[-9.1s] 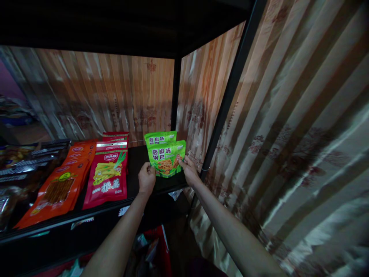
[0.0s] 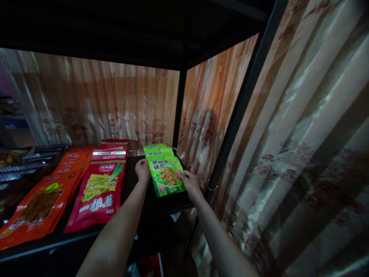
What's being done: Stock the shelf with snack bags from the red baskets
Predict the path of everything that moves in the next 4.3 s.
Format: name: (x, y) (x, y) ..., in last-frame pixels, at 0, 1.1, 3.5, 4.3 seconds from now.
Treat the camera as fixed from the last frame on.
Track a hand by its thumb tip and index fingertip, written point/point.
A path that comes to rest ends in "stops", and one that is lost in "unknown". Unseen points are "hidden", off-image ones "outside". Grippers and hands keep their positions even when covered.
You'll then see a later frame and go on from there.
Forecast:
left hand: (146, 162)/(148, 160) (154, 170)/(154, 169) (151, 169)/(151, 167) unknown
right hand: (178, 171)/(178, 176) (183, 172)/(182, 177) (181, 168)/(180, 171) (178, 164)/(178, 168)

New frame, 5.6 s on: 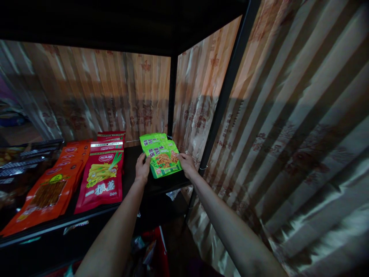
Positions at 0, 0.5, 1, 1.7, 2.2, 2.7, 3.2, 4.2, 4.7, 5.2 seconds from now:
left hand: (149, 157)/(148, 153) (149, 156)/(148, 154) (151, 157)/(152, 156) (151, 158)/(150, 158) (147, 158)/(147, 160) (146, 158)/(146, 159) (146, 158)/(142, 156) (157, 172)/(152, 163) stops
right hand: (176, 154)/(174, 158) (179, 154)/(176, 155) (179, 153)/(177, 154) (179, 157)/(178, 158) (179, 158)/(178, 158) (178, 158)/(177, 158) (179, 158)/(178, 158) (180, 159)/(178, 158) (178, 164)/(180, 156) (178, 168)/(182, 156)

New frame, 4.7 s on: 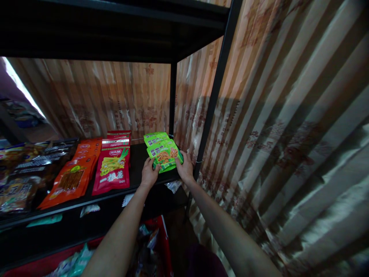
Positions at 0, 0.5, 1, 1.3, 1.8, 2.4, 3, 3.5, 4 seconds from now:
left hand: (158, 165)/(156, 158) (160, 164)/(156, 159) (160, 165)/(157, 158) (161, 165)/(158, 159) (161, 164)/(156, 158) (158, 163)/(155, 159) (156, 200)/(158, 188) (135, 270)/(145, 249) (125, 272)/(135, 256)
right hand: (178, 158)/(179, 151) (177, 161)/(181, 152) (179, 160)/(181, 153) (178, 161)/(182, 152) (173, 163)/(177, 153) (171, 164)/(176, 154) (170, 169)/(175, 157) (159, 215)/(161, 197) (154, 250)/(152, 235)

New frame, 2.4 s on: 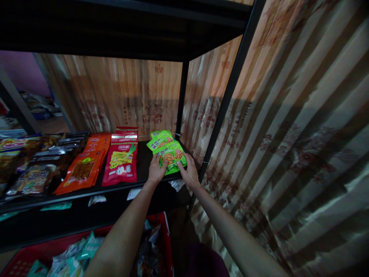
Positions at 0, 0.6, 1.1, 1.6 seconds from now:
left hand: (165, 161)/(162, 156) (163, 196)/(165, 185) (140, 260)/(149, 242) (131, 260)/(140, 247)
right hand: (179, 162)/(183, 153) (177, 167)/(183, 156) (165, 211)/(168, 194) (158, 244)/(156, 229)

